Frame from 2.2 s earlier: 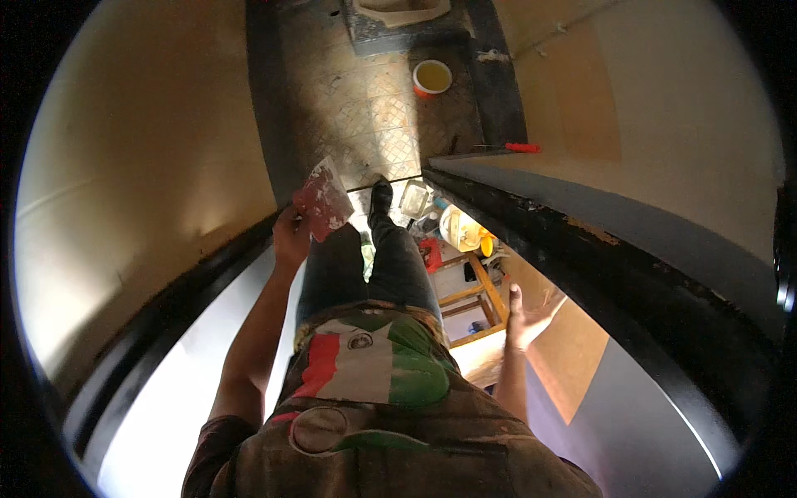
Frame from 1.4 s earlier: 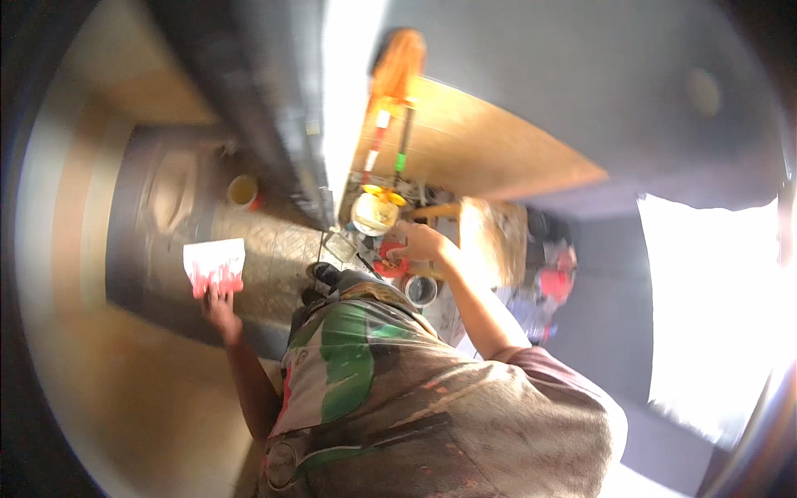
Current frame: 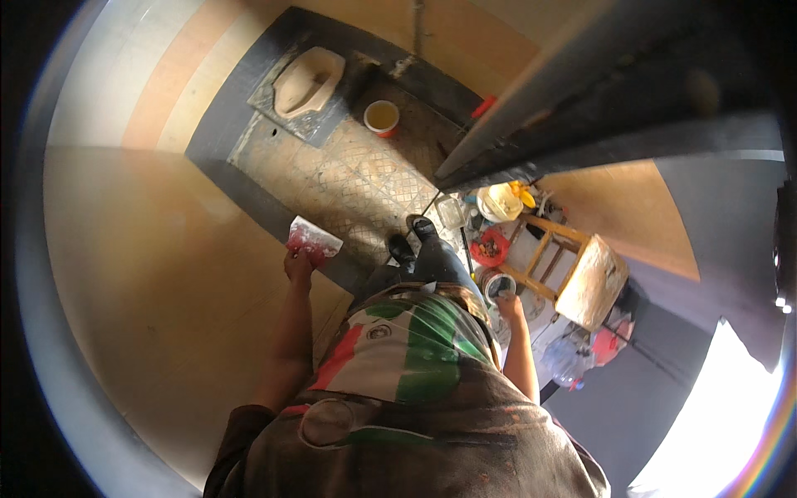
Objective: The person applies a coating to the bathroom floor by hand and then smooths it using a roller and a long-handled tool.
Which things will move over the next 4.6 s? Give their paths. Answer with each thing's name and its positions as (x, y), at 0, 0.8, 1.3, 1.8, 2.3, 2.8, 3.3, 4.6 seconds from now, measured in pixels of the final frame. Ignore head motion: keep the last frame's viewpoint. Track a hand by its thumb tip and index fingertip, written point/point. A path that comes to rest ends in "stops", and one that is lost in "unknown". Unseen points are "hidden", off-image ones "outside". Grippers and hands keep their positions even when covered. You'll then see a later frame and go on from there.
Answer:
red plastic scraper with white residue: (314, 240) (324, 246) (313, 220) (323, 197) (349, 206) stops
metal putty knife with yellow handle: hidden hidden hidden hidden hidden (370, 209) (364, 205) (351, 204)
left hand: (304, 248)/(303, 245) (312, 252)/(316, 247) (305, 225)/(306, 224) (316, 203)/(316, 203) (349, 209)/(343, 215) stops
right hand: (497, 298)/(501, 291) (495, 273)/(499, 268) (486, 265)/(492, 254) (476, 256)/(482, 245) (430, 243)/(434, 228) (377, 218)/(373, 210) (371, 212)/(367, 205) (352, 209)/(355, 206)

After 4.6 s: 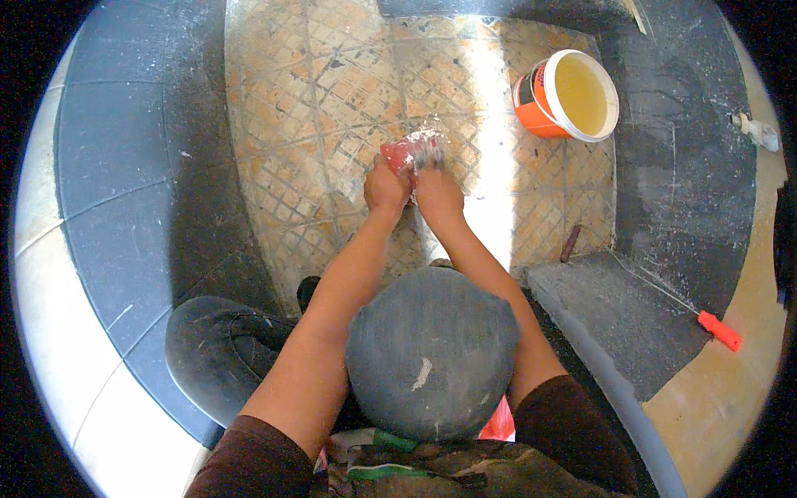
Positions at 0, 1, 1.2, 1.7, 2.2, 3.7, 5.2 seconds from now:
red plastic scraper with white residue: (408, 156) (407, 155) (403, 160) (415, 160) (433, 189) (448, 182) (421, 178)
metal putty knife with yellow handle: (428, 158) (421, 152) (420, 150) (469, 218) (463, 212) (470, 207) (418, 188)
left hand: (409, 168)/(384, 163) (409, 172)/(388, 165) (409, 176)/(387, 168) (399, 169)/(392, 171) (429, 203)/(422, 204) (429, 201)/(418, 198) (421, 200)/(412, 198)
right hand: (423, 170)/(430, 169) (419, 164)/(423, 162) (419, 169)/(425, 167) (466, 219)/(474, 196) (450, 243)/(454, 234) (443, 214)/(453, 204) (420, 205)/(428, 196)

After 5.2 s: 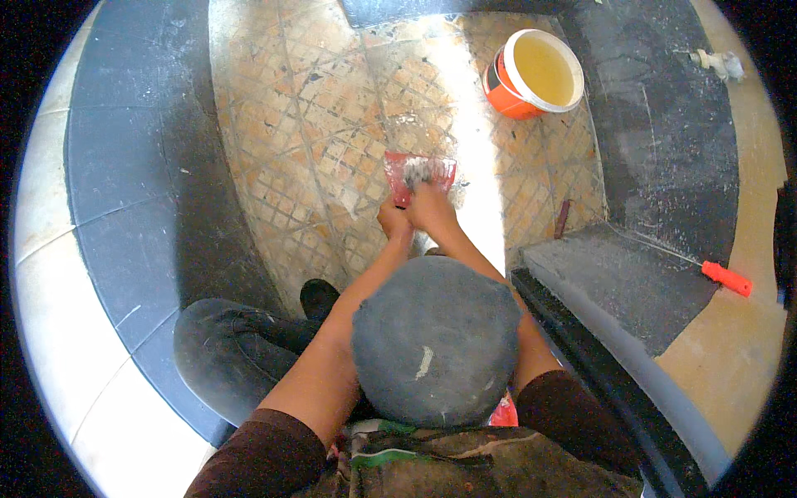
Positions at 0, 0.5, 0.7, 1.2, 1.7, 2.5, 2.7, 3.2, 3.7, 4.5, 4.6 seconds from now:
red plastic scraper with white residue: (417, 174) (434, 141) (456, 158) (453, 172) (440, 178) (435, 178) (443, 180) (443, 186) (442, 184) (446, 176) (448, 176)
metal putty knife with yellow handle: (415, 182) (490, 142) (527, 171) (468, 215) (452, 204) (455, 174) (468, 186) (471, 203) (471, 199) (438, 178) (434, 171)
left hand: (419, 195)/(411, 194) (425, 172)/(422, 160) (427, 180)/(436, 164) (436, 190)/(412, 172) (422, 188)/(415, 194) (435, 200)/(428, 205) (437, 206)/(428, 207) (438, 205)/(433, 208) (433, 206)/(427, 209) stops
right hand: (417, 198)/(425, 190) (481, 159)/(487, 146) (518, 193)/(526, 179) (466, 238)/(465, 221) (454, 216)/(454, 210) (452, 199)/(456, 201) (459, 211)/(465, 209) (460, 219)/(465, 213) (461, 217)/(468, 214) (440, 200)/(447, 197) (439, 193)/(446, 193)

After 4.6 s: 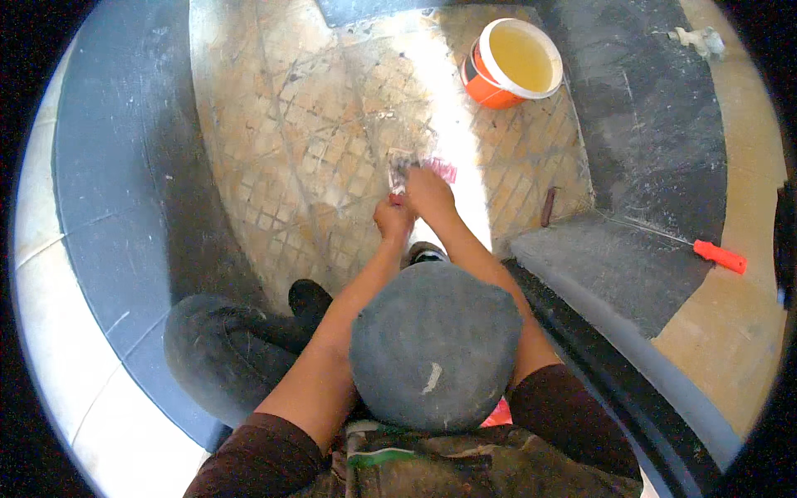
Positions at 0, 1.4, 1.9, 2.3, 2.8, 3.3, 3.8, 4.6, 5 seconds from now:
red plastic scraper with white residue: (420, 171) (341, 132) (192, 5) (91, 120) (94, 145) (101, 162) (86, 219) (59, 158) (120, 45)
metal putty knife with yellow handle: (405, 167) (435, 118) (475, 177) (414, 129) (410, 121) (294, 51) (359, 141) (352, 93) (404, 102)
left hand: (406, 198)/(402, 206) (331, 135)/(327, 138) unknown
right hand: (411, 188)/(418, 188) (451, 151)/(450, 137) (487, 201)/(484, 183) (440, 145)/(425, 133) (431, 132)/(428, 119) (316, 45)/(319, 42) (373, 154)/(376, 150) (365, 114)/(368, 98) (415, 131)/(420, 116)

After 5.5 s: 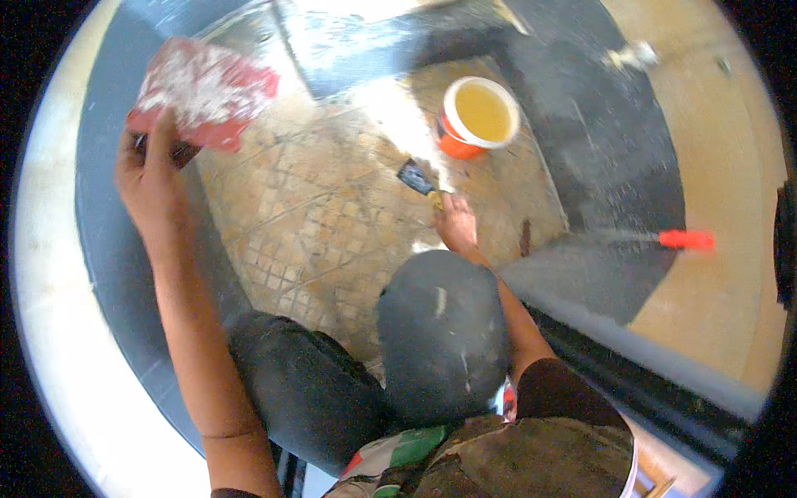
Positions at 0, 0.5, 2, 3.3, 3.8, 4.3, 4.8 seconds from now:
red plastic scraper with white residue: (203, 93) (204, 97) (475, 269) hidden hidden hidden hidden
metal putty knife with yellow handle: (420, 182) (461, 337) hidden hidden hidden hidden hidden
long paint roller with orange handle: (667, 238) (667, 238) (667, 238) (667, 238) (667, 238) (650, 165) (411, 231)
cigarette: hidden hidden (392, 215) (371, 207) (332, 211) hidden hidden
left hand: (164, 117)/(169, 111) (170, 111)/(176, 107) (401, 241)/(395, 222) (383, 226)/(376, 207) (345, 229)/(331, 205) (332, 220)/(313, 211) (487, 245)/(474, 163)
right hand: (442, 216)/(443, 198) (466, 358)/(474, 351) (490, 297)/(495, 284) (503, 299)/(510, 291) (558, 176)/(567, 173) (584, 197)/(596, 190) (339, 152)/(348, 153)

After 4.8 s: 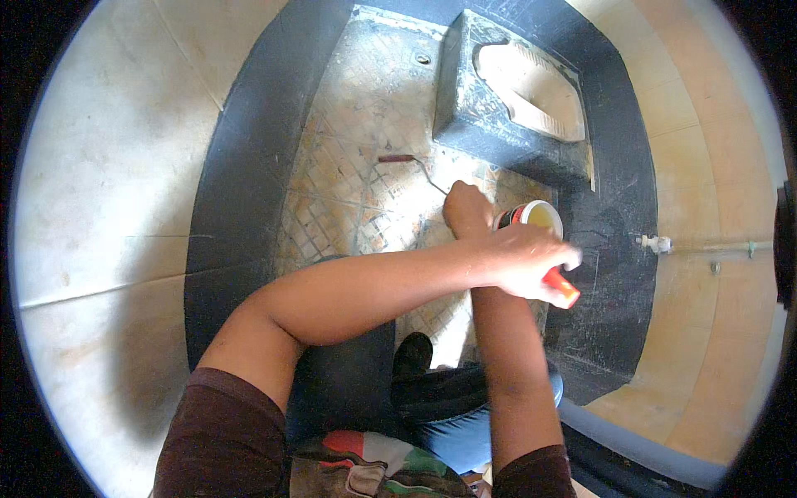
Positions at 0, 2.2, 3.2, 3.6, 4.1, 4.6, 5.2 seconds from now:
long paint roller with orange handle: (548, 276) (386, 315) (384, 161) (408, 237) (423, 93) (349, 247) (459, 112)
left hand: (559, 306)/(569, 262) (363, 334)/(357, 341) (338, 321)/(341, 332) (343, 325)/(345, 339) (345, 317)/(347, 329) (326, 329)/(339, 340) (323, 319)/(338, 330)
right hand: (459, 198)/(460, 203) (378, 321)/(380, 338) (373, 175)/(375, 193) (403, 256)/(409, 262) (413, 105)/(402, 129) (339, 262)/(339, 281) (456, 139)/(451, 161)

